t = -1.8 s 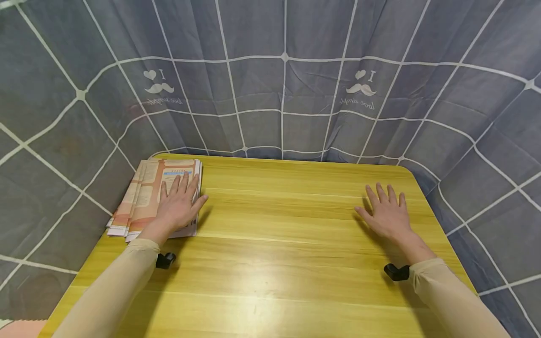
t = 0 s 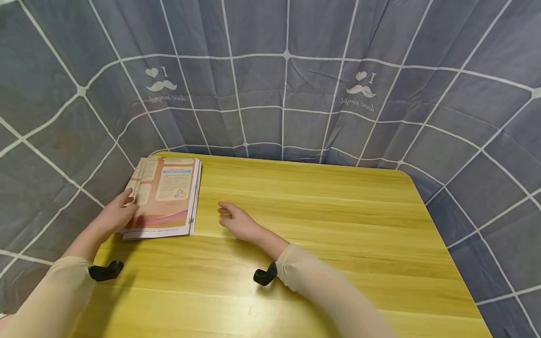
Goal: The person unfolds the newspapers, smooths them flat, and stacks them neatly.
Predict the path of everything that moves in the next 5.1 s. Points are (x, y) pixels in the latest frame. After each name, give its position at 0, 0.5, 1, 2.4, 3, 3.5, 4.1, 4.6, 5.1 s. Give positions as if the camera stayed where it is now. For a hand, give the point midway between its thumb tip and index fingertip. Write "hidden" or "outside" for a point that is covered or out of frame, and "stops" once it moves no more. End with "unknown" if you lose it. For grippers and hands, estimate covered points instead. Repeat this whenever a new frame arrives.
newspaper with red and orange print: (165, 196) (166, 196) (165, 195) (215, 190) (268, 186) (301, 196) (305, 200) stops
left hand: (129, 195) (126, 201) (129, 203) (185, 202) (237, 198) (271, 205) (278, 209) stops
right hand: (215, 210) (194, 217) (193, 218) (236, 196) (289, 194) (321, 205) (327, 209) stops

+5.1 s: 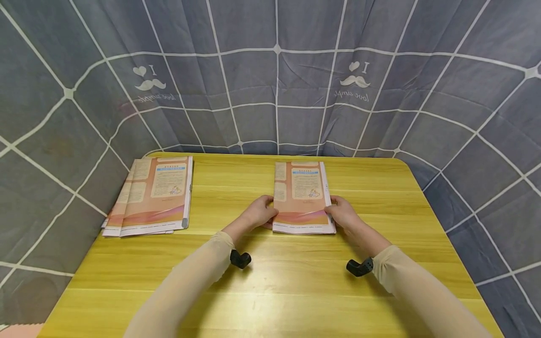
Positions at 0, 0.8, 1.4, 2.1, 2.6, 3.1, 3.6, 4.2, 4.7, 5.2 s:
right hand: (324, 202) (336, 202) (330, 206) (328, 205) (325, 205) (325, 203) (321, 212) (316, 209) (314, 210) (302, 203)

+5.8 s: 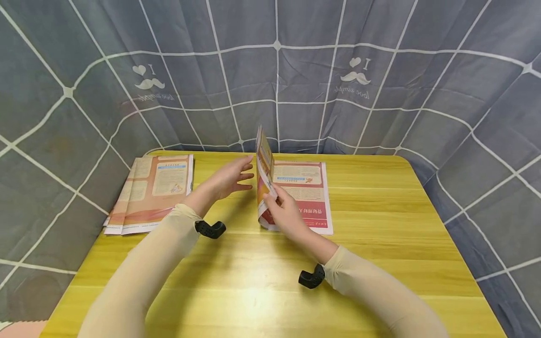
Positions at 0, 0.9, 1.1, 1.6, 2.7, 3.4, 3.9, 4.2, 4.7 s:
newspaper with red and orange print: (287, 192) (272, 194) (273, 195) (279, 196) (285, 200) stops
left hand: (250, 156) (221, 178) (221, 184) (224, 192) (228, 192) (222, 196) (229, 206) (230, 211) (230, 204)
right hand: (261, 187) (328, 185) (339, 185) (345, 189) (341, 195) (333, 200) (326, 214) stops

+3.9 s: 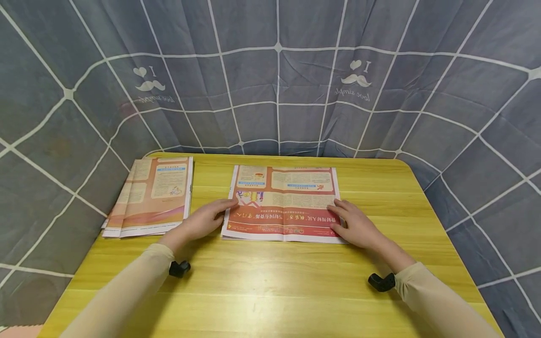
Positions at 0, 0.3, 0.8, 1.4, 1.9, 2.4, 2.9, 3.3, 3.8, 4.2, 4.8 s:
newspaper with red and orange print: (284, 203) (284, 203) (285, 202) (286, 204) (286, 204) (288, 199) (291, 196) (294, 195) (294, 203) (295, 214) (296, 225)
left hand: (229, 209) (230, 213) (230, 206) (228, 199) (226, 196) (231, 179) (240, 174) (240, 165) (239, 157) (236, 155) (237, 182)
right hand: (327, 216) (326, 220) (329, 217) (334, 210) (333, 202) (341, 179) (346, 168) (342, 175) (345, 174) (345, 173) (346, 179)

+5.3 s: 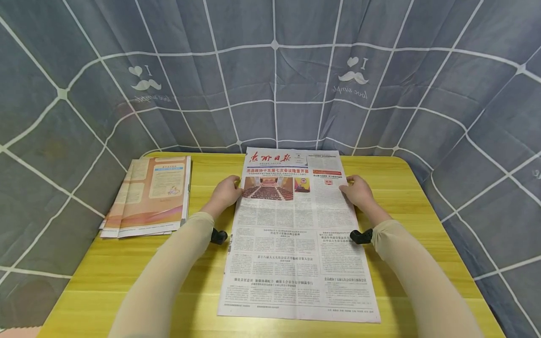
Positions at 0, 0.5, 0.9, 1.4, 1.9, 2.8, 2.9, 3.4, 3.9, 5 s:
left hand: (237, 183) (243, 182) (284, 206) (295, 219) unknown
right hand: (342, 182) (342, 183) (342, 183) (343, 181) (345, 192) (345, 206) (344, 204) (342, 197) stops

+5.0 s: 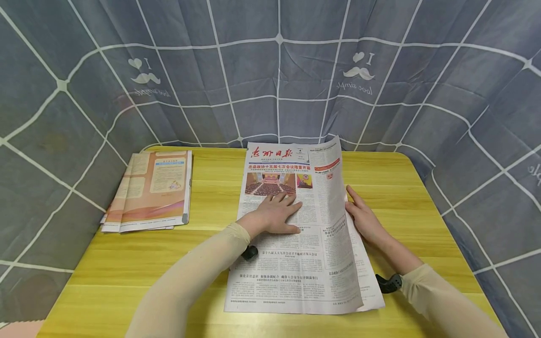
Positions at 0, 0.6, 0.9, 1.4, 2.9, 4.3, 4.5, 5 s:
newspaper with red and orange print: (298, 222) (299, 222) (298, 222) (298, 224) (306, 225) stops
left hand: (299, 216) (307, 197) (320, 183) (317, 183) (294, 179) (222, 171) (213, 172) (198, 178)
right hand: (345, 193) (345, 190) (341, 189) (337, 191) (352, 199) (400, 196) (411, 198) (434, 199)

